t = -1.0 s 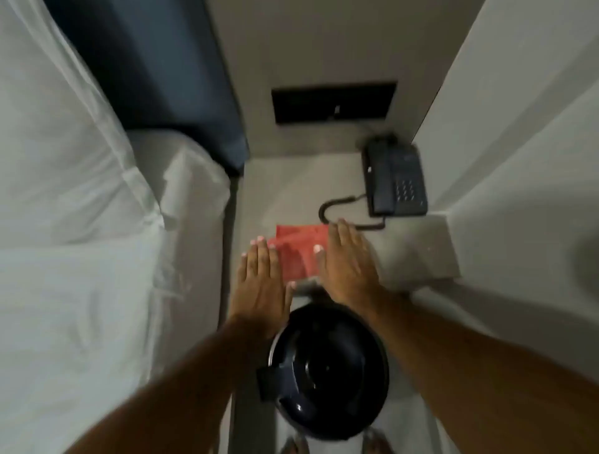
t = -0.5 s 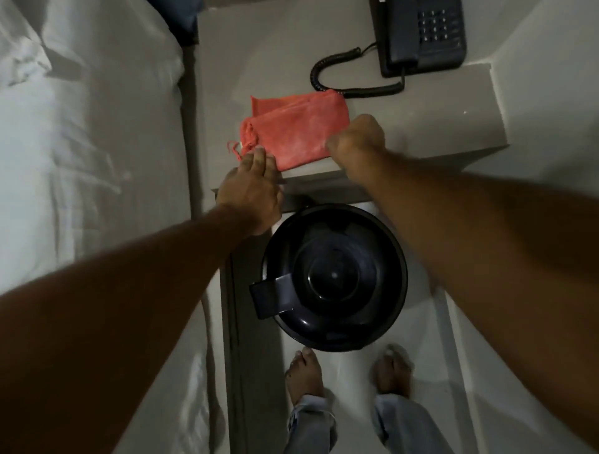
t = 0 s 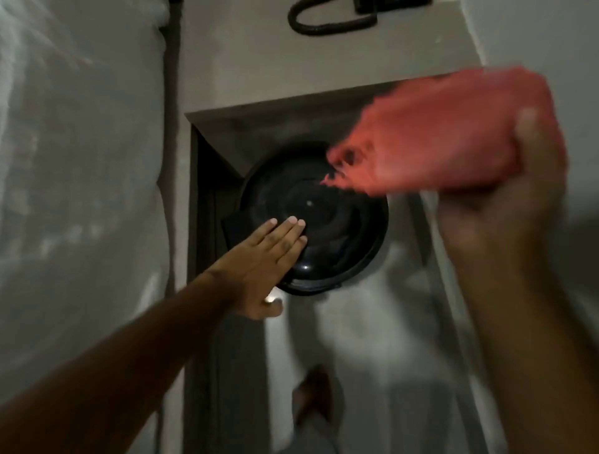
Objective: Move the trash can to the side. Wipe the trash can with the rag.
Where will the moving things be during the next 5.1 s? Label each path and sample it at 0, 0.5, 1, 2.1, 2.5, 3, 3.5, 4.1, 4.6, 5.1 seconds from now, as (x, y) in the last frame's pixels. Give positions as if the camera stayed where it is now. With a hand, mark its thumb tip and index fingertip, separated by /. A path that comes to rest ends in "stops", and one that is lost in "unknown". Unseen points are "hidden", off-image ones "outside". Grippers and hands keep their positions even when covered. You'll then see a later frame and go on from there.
red rag: (449, 131) (395, 269) (384, 263) (392, 248) (385, 278) (401, 272) (344, 309) (378, 300) (392, 300) (388, 276)
black pedal trash can: (314, 217) (319, 233) (319, 259) (331, 255) (327, 260) (324, 254) (335, 246) (350, 255) (374, 263) (360, 263)
left hand: (282, 305)/(298, 237) (292, 281)/(311, 229) (302, 239)/(309, 189) (292, 240)/(321, 204) (274, 260)/(304, 206) (262, 256)/(298, 209) (268, 278)/(319, 242) (359, 253)/(342, 196) (352, 312)/(378, 220) (341, 266)/(358, 207)
right hand: (393, 34)/(355, 66) (422, 258)/(394, 246) (376, 252)/(364, 242) (378, 239)/(395, 212) (384, 270)/(387, 253) (391, 233)/(376, 226) (354, 286)/(371, 274) (412, 287)/(390, 275) (429, 291)/(401, 276) (409, 270)/(384, 253)

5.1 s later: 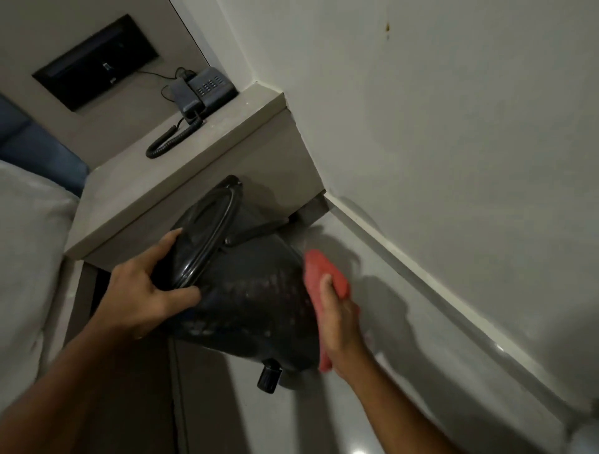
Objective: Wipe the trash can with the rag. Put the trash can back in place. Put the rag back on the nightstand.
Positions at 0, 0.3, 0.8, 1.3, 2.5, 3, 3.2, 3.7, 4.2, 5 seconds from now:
red rag: (322, 295) (292, 278) (247, 314) (313, 320) (299, 317) (279, 330) (286, 323) (170, 120) outside (103, 163)
black pedal trash can: (243, 286) (236, 278) (255, 268) (250, 267) (244, 269) (235, 271) (234, 270) (213, 260) stops
left hand: (202, 295)/(191, 224) (220, 268)/(194, 211) (248, 247)/(228, 220) (254, 256)/(231, 218) (299, 212)/(246, 237) (260, 236)/(224, 226) (260, 235)/(223, 226) (67, 153)/(147, 187) outside (79, 176)/(77, 178)
right hand: (323, 269)/(320, 278) (248, 239)/(273, 214) (187, 326)/(212, 279) (335, 284)/(311, 306) (316, 279)/(303, 276) (314, 290)/(275, 312) (318, 288)/(282, 294) (215, 45)/(170, 60) outside (126, 151)/(143, 151)

